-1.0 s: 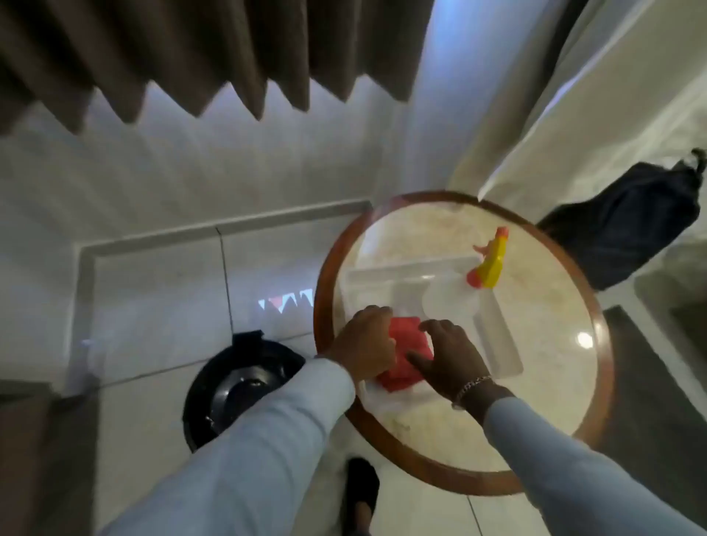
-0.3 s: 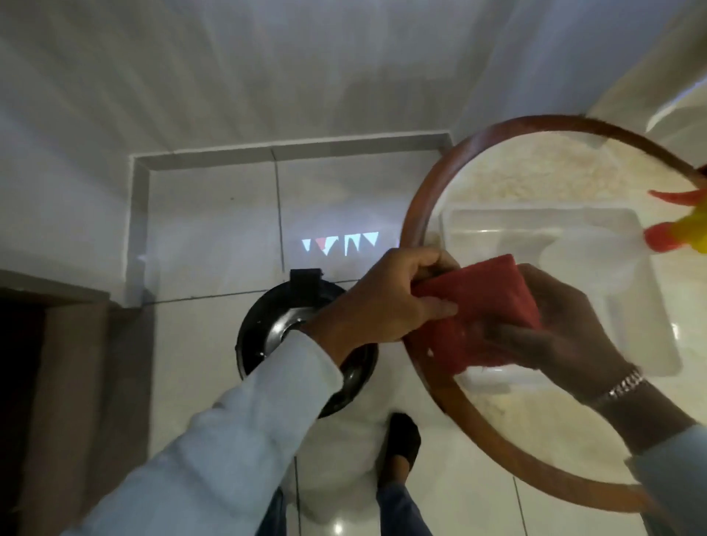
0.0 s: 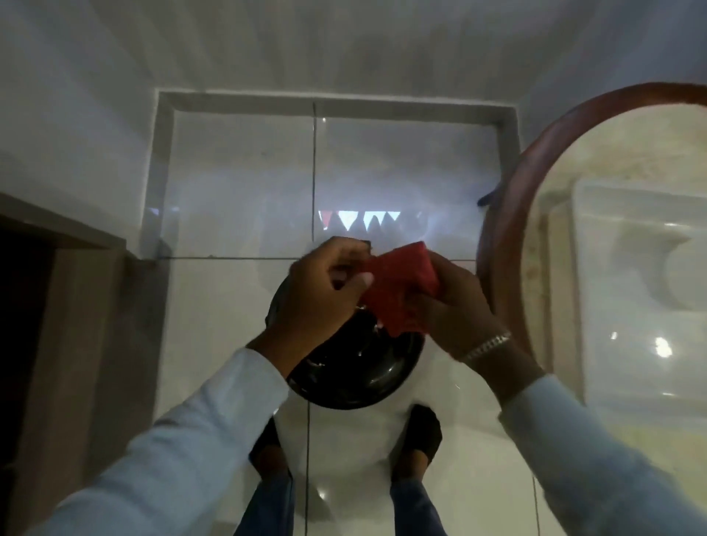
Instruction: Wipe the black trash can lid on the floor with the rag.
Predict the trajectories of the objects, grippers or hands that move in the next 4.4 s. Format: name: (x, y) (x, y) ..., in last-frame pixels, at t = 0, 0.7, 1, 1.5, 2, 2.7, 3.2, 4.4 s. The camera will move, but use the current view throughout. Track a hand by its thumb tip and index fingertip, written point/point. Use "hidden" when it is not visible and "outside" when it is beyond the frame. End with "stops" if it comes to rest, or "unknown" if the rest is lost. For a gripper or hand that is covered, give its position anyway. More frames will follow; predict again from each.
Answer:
red rag: (398, 285) (357, 301) (359, 311) (353, 311) (325, 329) (325, 332) (322, 329) (335, 357)
left hand: (373, 275)/(371, 246) (306, 373)/(299, 281) (307, 373)/(301, 282) (307, 370)/(303, 283) (304, 372)/(307, 282) stops
right hand: (397, 289)/(392, 266) (320, 322)/(346, 279) (330, 328)/(348, 288) (321, 327)/(340, 291) (301, 347)/(310, 309) (297, 353)/(307, 314) (298, 355)/(298, 331) (307, 373)/(320, 342)

